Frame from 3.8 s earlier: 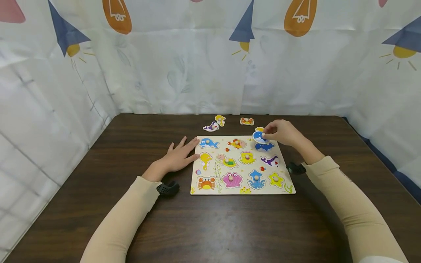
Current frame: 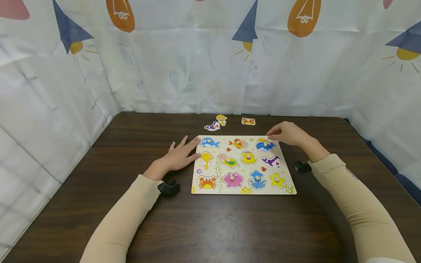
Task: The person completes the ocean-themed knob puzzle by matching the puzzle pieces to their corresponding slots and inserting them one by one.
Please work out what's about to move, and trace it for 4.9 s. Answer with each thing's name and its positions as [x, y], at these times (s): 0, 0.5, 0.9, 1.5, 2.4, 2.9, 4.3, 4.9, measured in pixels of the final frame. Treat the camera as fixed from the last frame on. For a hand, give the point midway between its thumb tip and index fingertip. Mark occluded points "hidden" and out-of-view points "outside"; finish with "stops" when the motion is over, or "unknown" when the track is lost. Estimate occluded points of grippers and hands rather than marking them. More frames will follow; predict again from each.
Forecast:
orange crab puzzle piece: [249, 121] [249, 121] [249, 121] [248, 122] [246, 124] [244, 126] [250, 124] [247, 136]
right hand: [263, 137] [259, 119] [247, 117] [244, 117] [242, 123] [240, 126] [247, 125] [244, 138]

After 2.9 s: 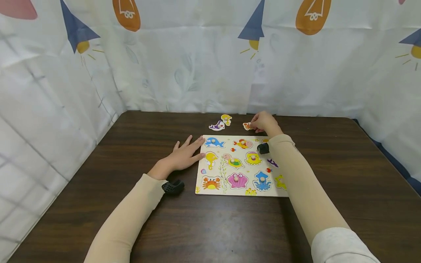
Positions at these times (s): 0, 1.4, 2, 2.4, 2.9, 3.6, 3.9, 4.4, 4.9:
orange crab puzzle piece: [249, 126] [256, 125] [252, 136] [243, 151] [232, 164] [211, 181] stops
right hand: [245, 126] [252, 126] [249, 139] [240, 154] [230, 168] [211, 183] [207, 185] stops

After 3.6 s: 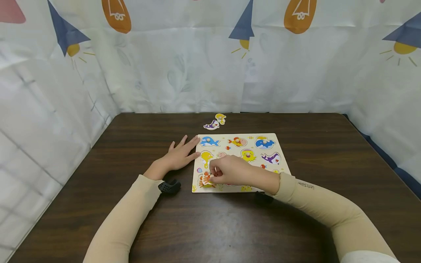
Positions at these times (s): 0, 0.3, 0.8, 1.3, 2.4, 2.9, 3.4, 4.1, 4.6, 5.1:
right hand: [206, 181] [203, 183] [201, 185] [200, 184] [203, 179] [213, 154] [222, 128] [212, 119] [207, 124] [206, 127]

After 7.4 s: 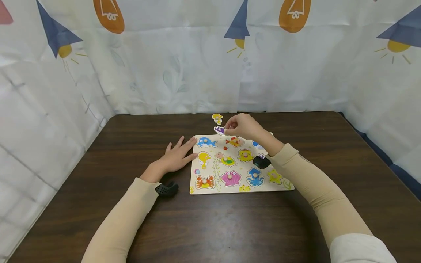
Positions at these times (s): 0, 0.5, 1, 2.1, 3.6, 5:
purple dolphin puzzle piece: [221, 131] [233, 137] [247, 143] [266, 158] stops
right hand: [219, 133] [232, 139] [246, 146] [267, 163] stops

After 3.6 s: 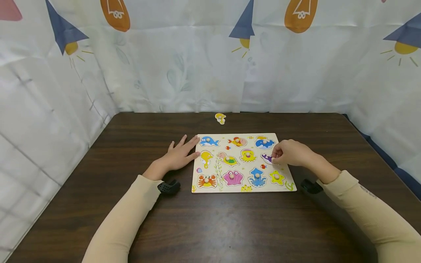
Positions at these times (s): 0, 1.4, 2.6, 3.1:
right hand: [268, 163] [268, 160] [239, 118] [221, 114]

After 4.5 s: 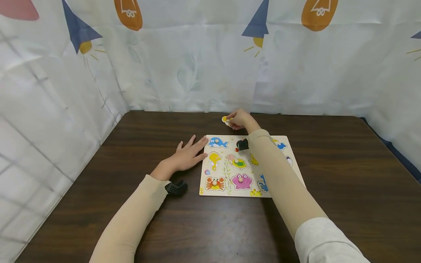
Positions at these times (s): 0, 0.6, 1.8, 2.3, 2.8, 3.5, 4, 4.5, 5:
yellow seahorse puzzle piece: [227, 121] [226, 122] [238, 121] [240, 127] [237, 139] [227, 151] [219, 157] [215, 161] [214, 162]
right hand: [222, 121] [221, 124] [231, 121] [234, 127] [231, 140] [219, 152] [212, 159] [207, 162] [206, 163]

